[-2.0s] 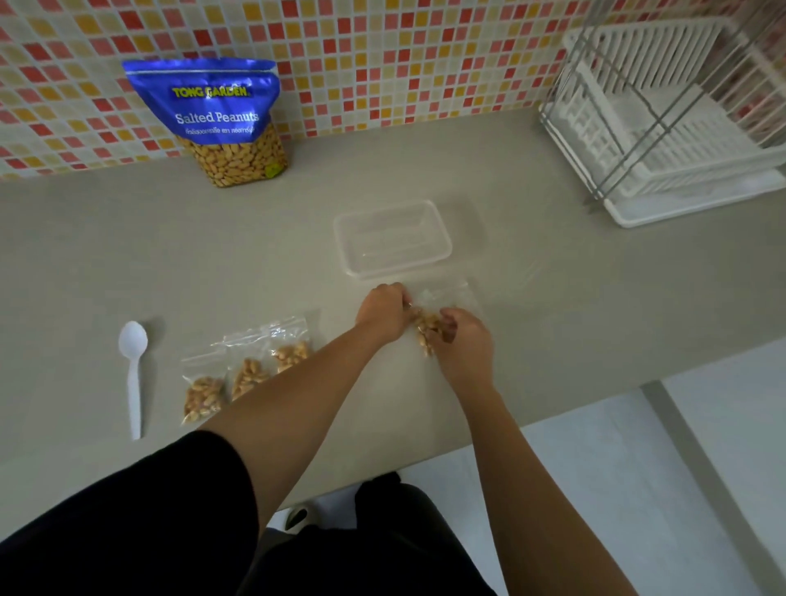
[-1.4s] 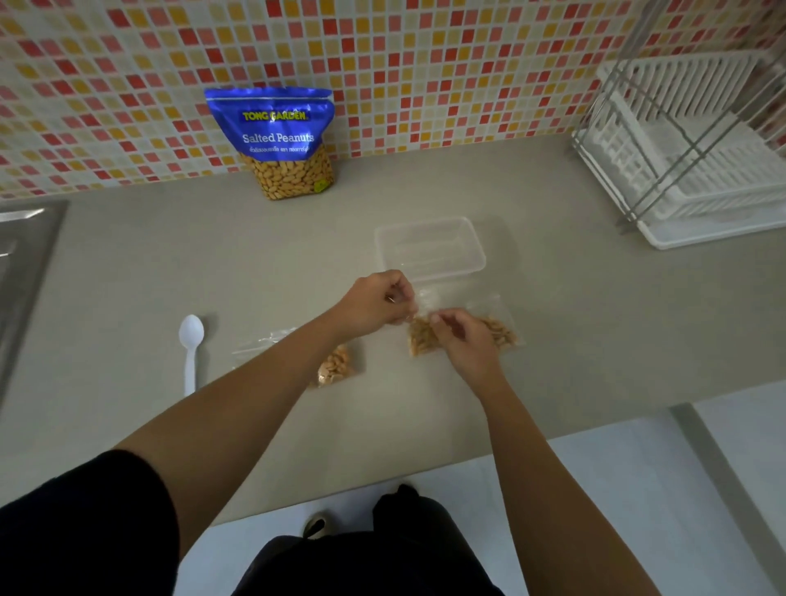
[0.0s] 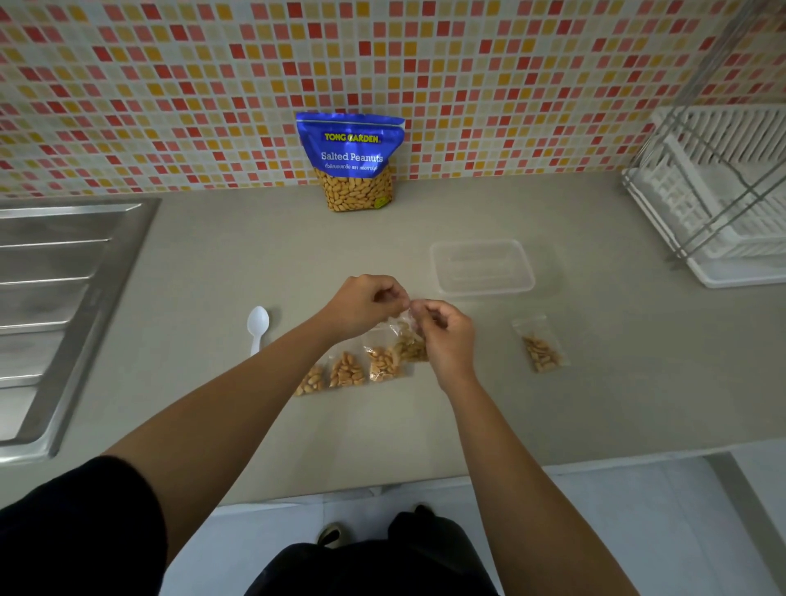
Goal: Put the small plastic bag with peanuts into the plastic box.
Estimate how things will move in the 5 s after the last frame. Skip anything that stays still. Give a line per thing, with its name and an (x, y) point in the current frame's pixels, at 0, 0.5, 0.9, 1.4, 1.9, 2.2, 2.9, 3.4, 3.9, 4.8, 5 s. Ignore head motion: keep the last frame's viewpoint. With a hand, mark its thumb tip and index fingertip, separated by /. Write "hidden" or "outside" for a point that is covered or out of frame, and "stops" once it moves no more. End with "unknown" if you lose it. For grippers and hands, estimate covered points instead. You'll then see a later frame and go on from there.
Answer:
small zip bag of peanuts: (411, 335) (414, 328) (417, 331) (414, 348) stops
small zip bag of peanuts: (539, 345) (539, 345) (539, 345) (539, 345) (532, 335) (521, 348) (429, 323) (399, 325) (392, 330) (361, 363) (363, 356)
left hand: (405, 300)/(405, 302) (405, 300)/(393, 304) (410, 333)/(403, 325) (409, 339)/(390, 333) (455, 325)/(442, 319) (468, 322)/(462, 315) (423, 297)/(421, 295) (395, 295)/(395, 299) (390, 294)/(360, 314) (367, 318)/(347, 307) (396, 281)/(382, 271)
right hand: (415, 303)/(413, 304) (428, 300)/(423, 302) (428, 301)/(426, 303) (426, 322)/(428, 325) (540, 321)/(564, 316) (522, 329)/(524, 330) (440, 293)/(436, 291) (415, 295)/(413, 296) (411, 297)/(404, 298) (407, 292)/(419, 317) (468, 266)/(476, 257)

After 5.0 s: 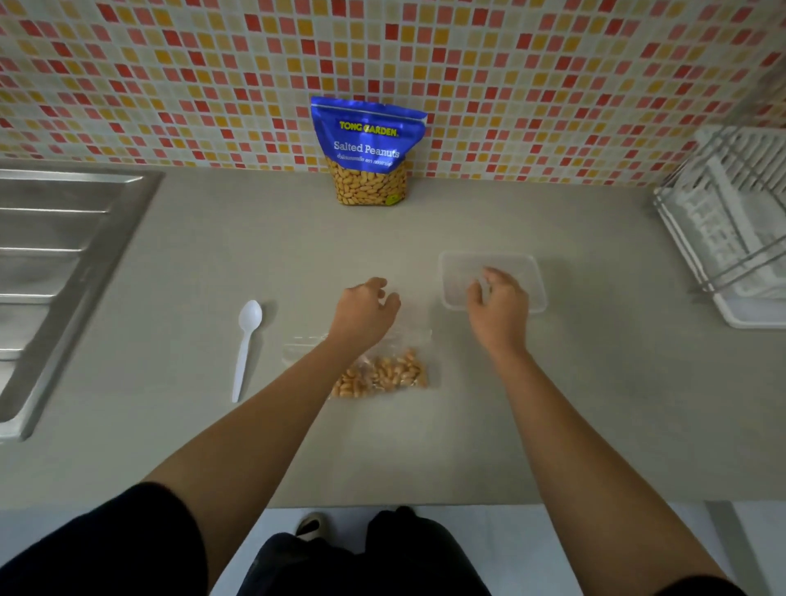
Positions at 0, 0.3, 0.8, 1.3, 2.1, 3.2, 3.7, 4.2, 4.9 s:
small zip bag of peanuts: (413, 361) (413, 361) (413, 361) (413, 361) (413, 361) (413, 361) (413, 361) (414, 366) (411, 278)
clear plastic box: (493, 284) (494, 285) (454, 272) (368, 279) (374, 275) (381, 276) stops
clear plastic lid: (493, 281) (494, 281) (454, 269) (368, 276) (399, 221) (484, 291) (474, 295) stops
left hand: (400, 291)/(387, 277) (448, 279)/(423, 257) (409, 278)/(388, 253) (328, 289)/(317, 271) (341, 221)/(337, 200) (324, 285)/(322, 283) (321, 287)/(320, 286) stops
right hand: (479, 283)/(489, 272) (523, 296)/(561, 279) (473, 288)/(499, 269) (399, 295)/(421, 274) (443, 235)/(467, 219) (481, 319)/(513, 312) (486, 330)/(506, 326) (426, 341)/(430, 338) (413, 276)/(424, 248)

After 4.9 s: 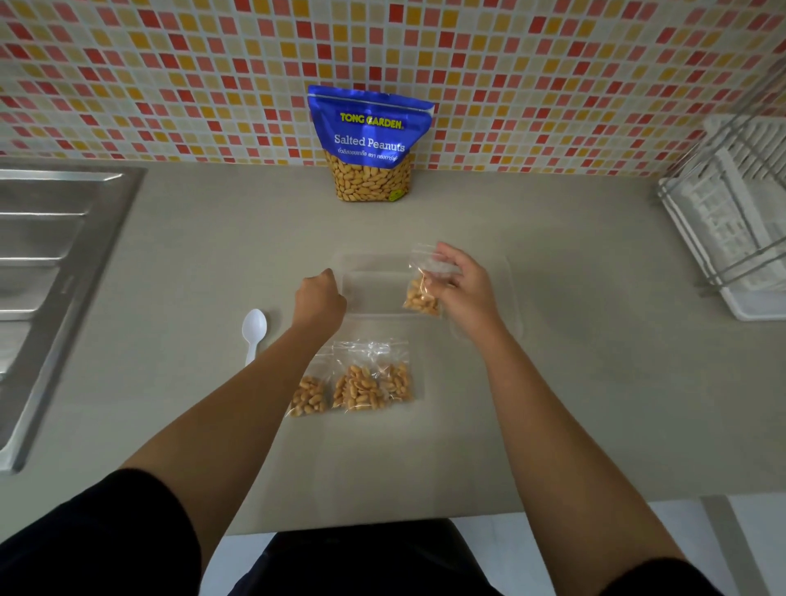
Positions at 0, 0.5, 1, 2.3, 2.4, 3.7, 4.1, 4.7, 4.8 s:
small zip bag of peanuts: (308, 391) (308, 391) (308, 391) (361, 293) (365, 296) (355, 295) hidden hidden hidden
small zip bag of peanuts: (348, 381) (348, 381) (348, 381) (348, 381) (348, 381) (357, 387) (364, 294) (380, 294) (380, 295)
small zip bag of peanuts: (394, 375) (394, 375) (394, 375) (391, 289) (388, 292) (388, 294) (388, 294) hidden hidden
small zip bag of peanuts: (426, 284) (410, 294) (410, 293) (410, 293) (410, 293) (410, 293) hidden hidden hidden
small zip bag of peanuts: (365, 380) (365, 380) (365, 380) (365, 380) (365, 380) (377, 378) (418, 289) (408, 292) (407, 292)
left hand: (326, 297)/(327, 294) (327, 295)/(335, 262) (323, 296)/(314, 274) (351, 283)/(346, 265) (349, 290)/(347, 271) (349, 371)/(349, 371) (347, 285)/(352, 277) (361, 291)/(363, 267) (360, 293)/(361, 289)
right hand: (427, 280)/(436, 249) (419, 287)/(416, 278) (418, 290)/(415, 288) (398, 292)/(397, 275) (392, 297)/(395, 277) (370, 381)/(394, 354) (414, 292)/(431, 275) (418, 291)/(416, 279) (415, 294)/(411, 284)

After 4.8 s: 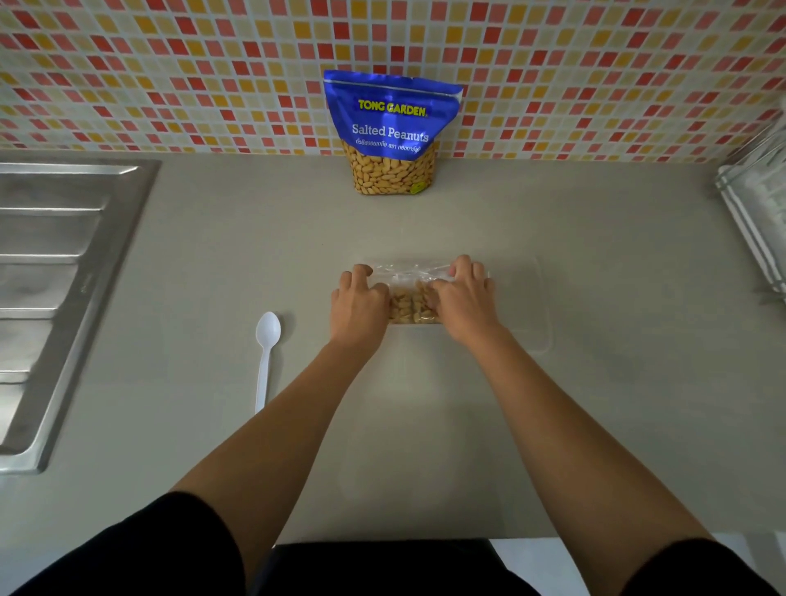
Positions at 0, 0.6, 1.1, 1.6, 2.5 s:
clear plastic lid: (518, 302) (512, 301) (552, 249) (428, 277) (407, 292)
left hand: (377, 297)/(377, 291) (343, 300)/(347, 296) (348, 288)/(344, 290) (357, 260)/(360, 246) (341, 305)/(348, 310)
right hand: (435, 298)/(430, 287) (498, 331)/(556, 318) (569, 275)/(576, 274) (488, 238)/(486, 235) (464, 274)/(457, 265)

